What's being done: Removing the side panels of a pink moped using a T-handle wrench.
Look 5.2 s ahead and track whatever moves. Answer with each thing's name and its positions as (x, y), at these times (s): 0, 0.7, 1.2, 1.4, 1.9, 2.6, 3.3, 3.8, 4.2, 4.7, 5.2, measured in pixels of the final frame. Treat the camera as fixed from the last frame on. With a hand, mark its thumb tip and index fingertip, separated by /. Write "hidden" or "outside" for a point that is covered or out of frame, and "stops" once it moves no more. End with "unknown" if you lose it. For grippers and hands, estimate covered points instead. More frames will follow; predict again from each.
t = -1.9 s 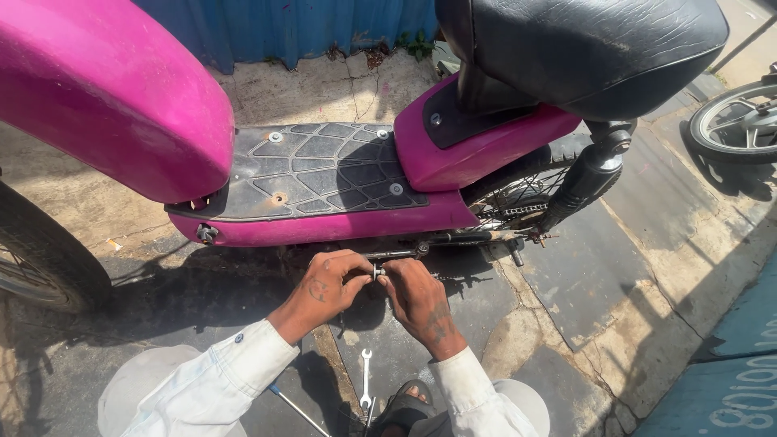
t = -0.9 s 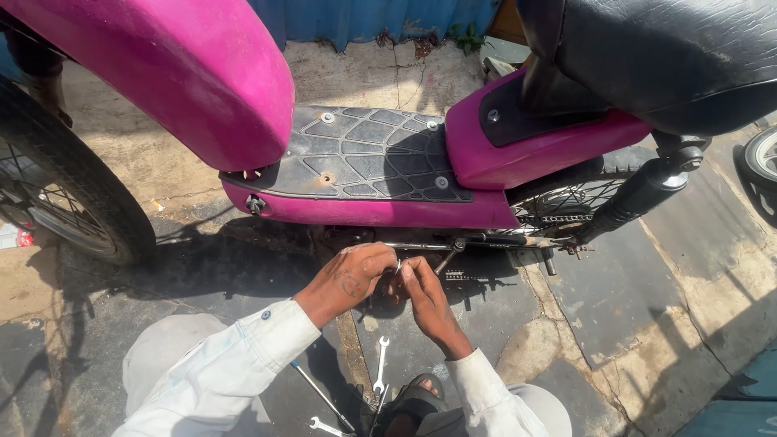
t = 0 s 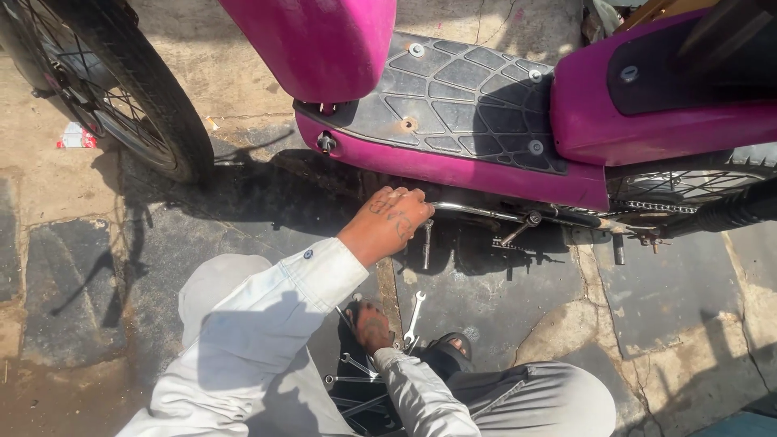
blue T-handle socket wrench: (347, 323) (339, 264) (497, 208) (708, 202) outside outside outside outside outside outside (772, 104)
left hand: (410, 229)/(427, 216) (442, 211)/(441, 179) (422, 131)/(425, 150) (466, 161)/(459, 176) (478, 158)/(489, 158) (453, 159)/(482, 149) (470, 160)/(479, 150) stops
right hand: (348, 311)/(362, 306) (333, 278)/(346, 288) (467, 220)/(497, 198) (609, 145)/(693, 104) outside outside outside outside outside (762, 66)/outside (694, 23)/(768, 6)

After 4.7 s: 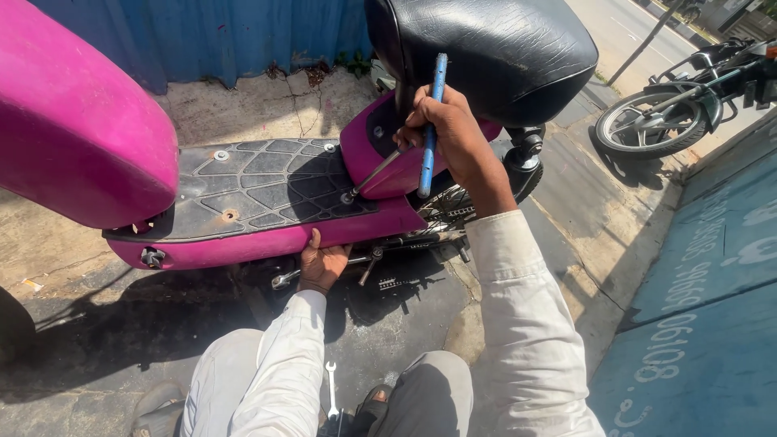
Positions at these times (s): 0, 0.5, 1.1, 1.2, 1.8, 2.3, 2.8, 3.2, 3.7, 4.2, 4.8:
blue T-handle socket wrench: (402, 149) (395, 142) (381, 140) (353, 136) (383, 159) (375, 119) (339, 100) (363, 118) (356, 127) (372, 129) (334, 130)
left hand: (315, 228)/(326, 216) (316, 229)/(328, 218) (315, 231)/(325, 221) (314, 234)/(319, 225) (334, 233)/(332, 226) (309, 231)/(327, 220) (316, 233)/(332, 222) stops
right hand: (419, 117)/(424, 109) (385, 101)/(420, 83) (356, 75)/(396, 57) (296, 96)/(331, 104) (337, 165)/(384, 176) (362, 73)/(363, 95) (305, 50)/(329, 68) (419, 55)/(371, 77) (354, 43)/(352, 78) (370, 75)/(371, 62) (276, 121)/(295, 111)

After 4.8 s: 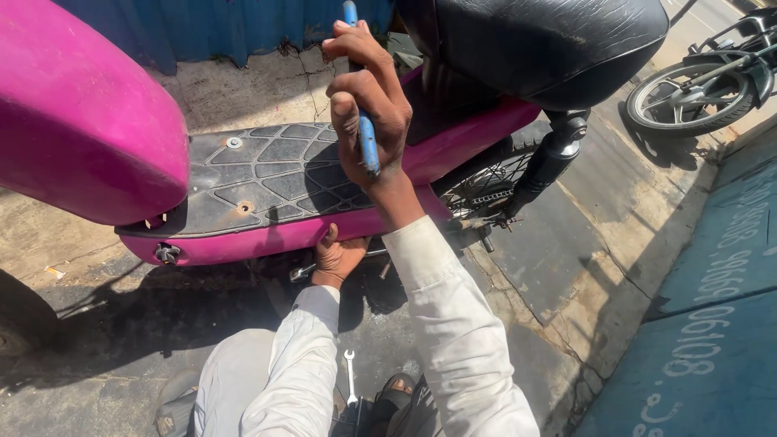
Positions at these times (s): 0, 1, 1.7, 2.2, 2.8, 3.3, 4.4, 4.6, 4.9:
blue T-handle socket wrench: (361, 121) (391, 115) (401, 120) (389, 119) (396, 115) (411, 129) (378, 121) (389, 128) (401, 140)
silver bolt with washer: hidden (365, 190) (381, 191) (381, 194) (368, 194) (379, 195) (370, 197) stops
right hand: (295, 113)/(315, 98) (362, 70)/(379, 42) (377, 91)/(365, 91) (394, 29)/(381, 85) (381, 42)/(395, 40) (408, 110)/(375, 84) (306, 97)/(327, 72) (349, 94)/(360, 87) (381, 120)/(380, 106)

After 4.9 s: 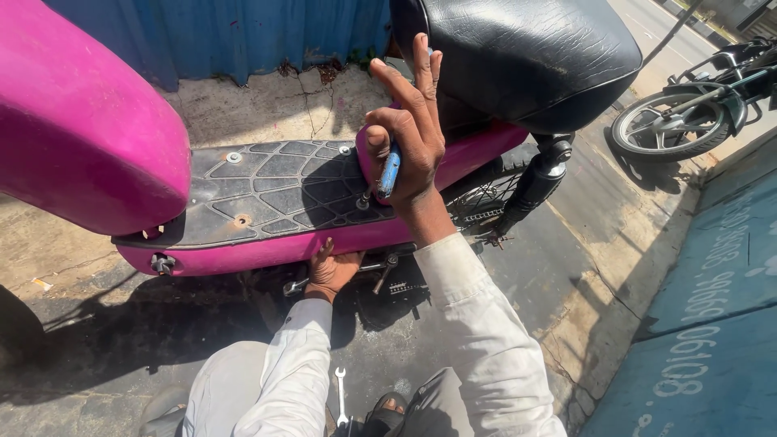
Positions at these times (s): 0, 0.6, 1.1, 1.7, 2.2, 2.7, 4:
blue T-handle socket wrench: (390, 152) (361, 125) (383, 125) (368, 130) (357, 108) (353, 128) (427, 150)
right hand: (370, 132)/(371, 121) (371, 20)/(348, 64) (368, 76)/(364, 65) (308, 103)/(339, 108) (358, 48)/(321, 51) (331, 34)/(323, 88) (410, 96)/(430, 81)

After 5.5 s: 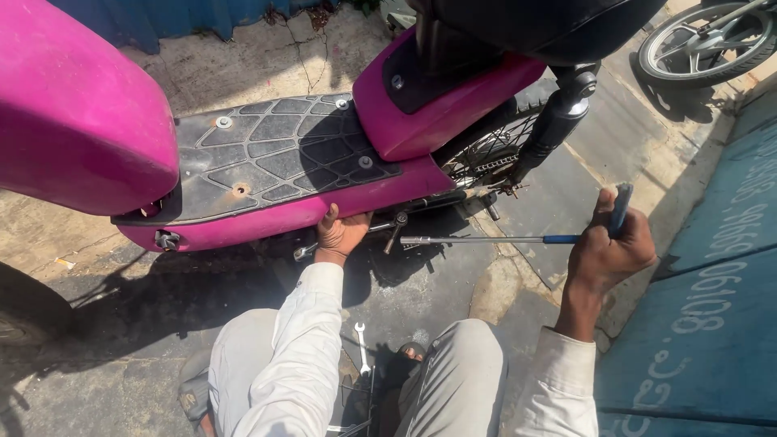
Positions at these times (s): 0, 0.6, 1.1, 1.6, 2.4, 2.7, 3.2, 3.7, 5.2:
blue T-handle socket wrench: (540, 239) (412, 300) stops
right hand: (605, 193)/(601, 220) (476, 272)/(496, 270) (360, 157)/(364, 144) (356, 168)/(373, 160) (359, 160)/(372, 150) (359, 161)/(370, 157) (359, 163)/(368, 155) (356, 166)/(367, 148) (370, 162)/(362, 157)

